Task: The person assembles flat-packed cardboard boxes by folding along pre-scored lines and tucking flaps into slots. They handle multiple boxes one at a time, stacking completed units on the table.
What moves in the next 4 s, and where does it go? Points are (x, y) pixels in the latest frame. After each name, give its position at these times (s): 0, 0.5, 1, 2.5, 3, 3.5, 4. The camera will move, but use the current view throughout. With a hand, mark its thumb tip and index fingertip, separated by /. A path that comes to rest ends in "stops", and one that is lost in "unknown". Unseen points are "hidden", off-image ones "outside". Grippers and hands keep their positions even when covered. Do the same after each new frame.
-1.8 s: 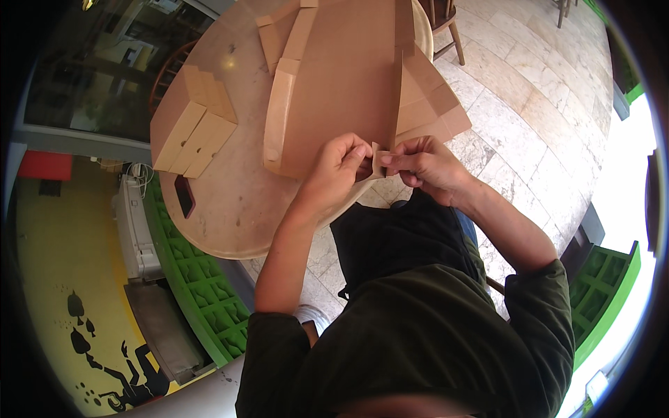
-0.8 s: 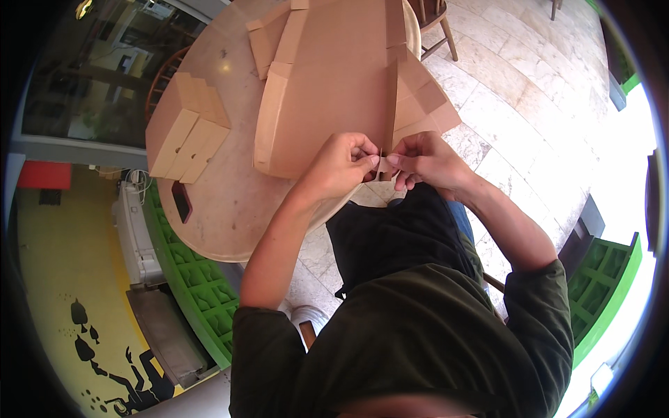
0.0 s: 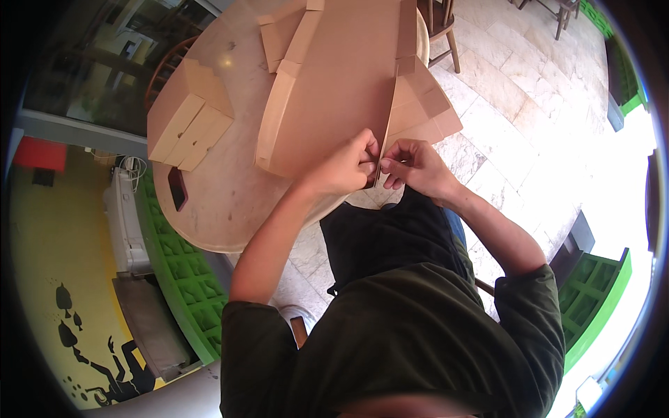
brown cardboard pizza box: (337, 89) (339, 97) (322, 98) (318, 88) (311, 92) (319, 82) (328, 78)
left hand: (374, 156)/(371, 157) (368, 190)/(352, 190) (406, 96)/(392, 88) (372, 102)/(367, 103) (369, 107)/(370, 107) (381, 81)/(382, 82) (381, 78)/(388, 80)
right hand: (383, 163)/(385, 166) (393, 94)/(395, 104) (383, 116)/(376, 121) (380, 112)/(379, 123) (376, 113)/(377, 125) (387, 81)/(387, 94) (392, 90)/(396, 87)

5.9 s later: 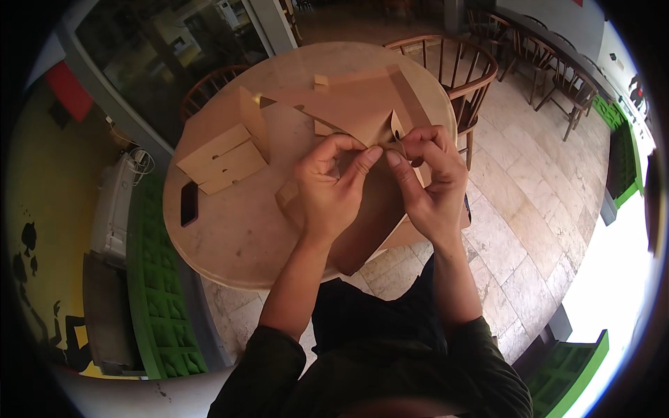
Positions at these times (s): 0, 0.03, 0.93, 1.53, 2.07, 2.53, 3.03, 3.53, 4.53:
brown cardboard pizza box: (350, 157) (351, 157) (352, 148) (361, 146) (357, 151) (391, 162) (395, 162) (396, 159) (420, 156)
left hand: (376, 149)/(365, 151) (378, 151)/(367, 153) (388, 144)/(378, 148) (388, 137)/(392, 130) (402, 118)/(413, 101) (337, 161)/(319, 156) (339, 179)/(331, 177) (340, 176)/(344, 176) (369, 183)/(371, 186)
right hand: (394, 157)/(399, 151) (392, 158)/(397, 152) (401, 150)/(406, 142) (411, 145)/(413, 139) (402, 130)/(427, 98) (449, 69)/(453, 66) (347, 162)/(333, 145) (343, 154)/(345, 156) (372, 181)/(371, 183)

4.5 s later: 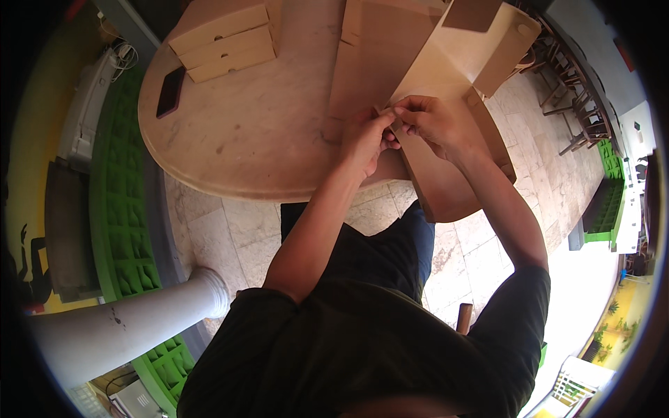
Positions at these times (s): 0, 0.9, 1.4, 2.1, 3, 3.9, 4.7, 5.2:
brown cardboard pizza box: (455, 104) (472, 132) (483, 107) (483, 108) (482, 111) (431, 93) (418, 118) (406, 115)
left hand: (393, 110)/(393, 115) (391, 99)/(380, 88) (434, 51)/(432, 45) (456, 59)/(452, 55) (453, 52)/(443, 53) outside (329, 147)/(372, 122) (342, 157)/(334, 152)
right hand: (396, 110)/(392, 112) (389, 124)/(386, 113) (512, 59)/(506, 49) (471, 63)/(477, 53) (476, 51)/(464, 42) (519, 57)/(523, 29) (479, 178)/(464, 156) (441, 183)/(451, 150)

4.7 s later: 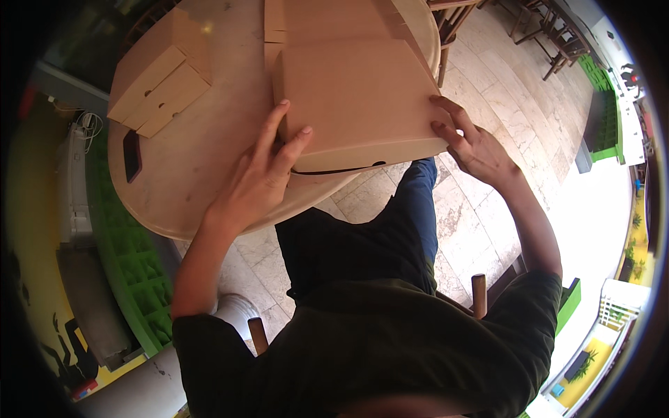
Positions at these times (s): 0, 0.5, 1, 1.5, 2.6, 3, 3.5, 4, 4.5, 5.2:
brown cardboard pizza box: (358, 102) (352, 101) (352, 100) (356, 99) (148, 47) (144, 56) (134, 64) stops
brown cardboard pizza box: (329, 21) (329, 21) (329, 21) (329, 21) (329, 21) (333, 54) (328, 10) (347, 81) (365, 96) (360, 91)
left hand: (282, 162)/(309, 126) (300, 166)/(291, 164) (267, 139)/(265, 134) (306, 136)/(293, 138) (108, 84)/(113, 85) (92, 96)/(93, 102) (331, 174)/(329, 149) (314, 137)/(322, 131) (346, 163)/(350, 159) (352, 166)/(354, 162)
right hand: (457, 140)/(430, 123) (416, 158)/(413, 120) (416, 156)/(403, 129) (413, 143)/(419, 126) (429, 125)/(431, 99) (371, 139)/(370, 114) (406, 24)/(384, 14) (434, 150)/(418, 126) (390, 189)/(388, 179) (400, 174)/(396, 160)

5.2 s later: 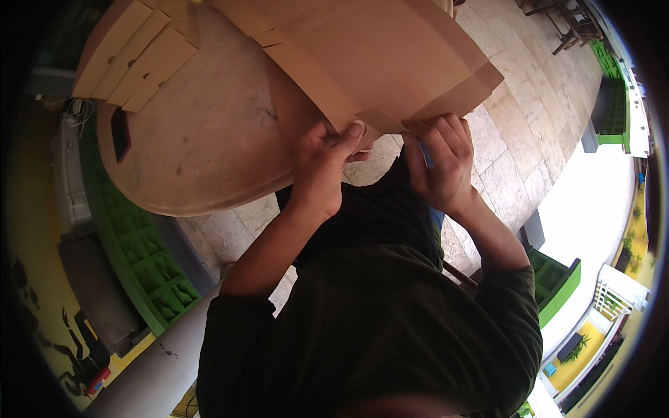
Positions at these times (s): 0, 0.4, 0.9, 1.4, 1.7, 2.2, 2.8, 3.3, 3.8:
brown cardboard pizza box: (366, 44) (373, 45) (372, 40) (371, 34) (364, 18) outside outside outside outside
left hand: (357, 126)/(359, 122) (366, 137)/(368, 136) (388, 131)/(386, 138) (382, 127)/(381, 134) (379, 128)/(378, 135) (381, 126)/(375, 138) (387, 141)/(382, 124) (368, 133)/(364, 131) (286, 104)/(298, 86)
right hand: (411, 136)/(408, 121) (426, 134)/(424, 111) (415, 136)/(409, 125) (408, 141)/(398, 127) (407, 137)/(392, 120) (398, 124)/(393, 120) (385, 112)/(381, 114) (416, 77)/(415, 67) (459, 83)/(452, 86)

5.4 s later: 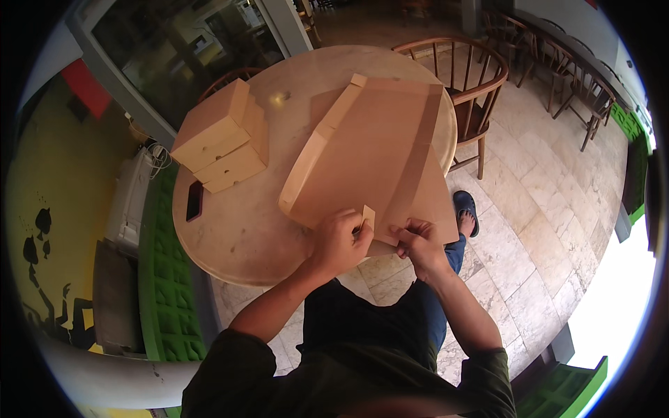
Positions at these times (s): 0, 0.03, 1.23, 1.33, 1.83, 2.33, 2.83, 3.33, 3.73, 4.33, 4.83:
brown cardboard pizza box: (371, 152) (370, 150) (367, 149) (366, 150) (360, 148) (363, 155) (372, 153) (361, 159) (350, 168) (358, 166) (360, 165)
left hand: (370, 225)/(357, 234) (369, 223)/(357, 232) (374, 226)/(377, 223) (376, 226)/(378, 223) (374, 223)/(377, 223) (380, 244)/(370, 243) (438, 172)/(414, 157) (404, 157)/(402, 156) (398, 180)/(396, 180) (403, 185)/(403, 186) (406, 188)/(408, 185)
right hand: (391, 225)/(393, 231) (389, 226)/(392, 232) (380, 227)/(386, 239) (379, 227)/(385, 240) (390, 219)/(386, 229) (403, 193)/(409, 201) (410, 185)/(408, 187) (416, 180)/(416, 182) (411, 184)/(409, 189) (406, 194)/(405, 197) (410, 186)/(415, 196)

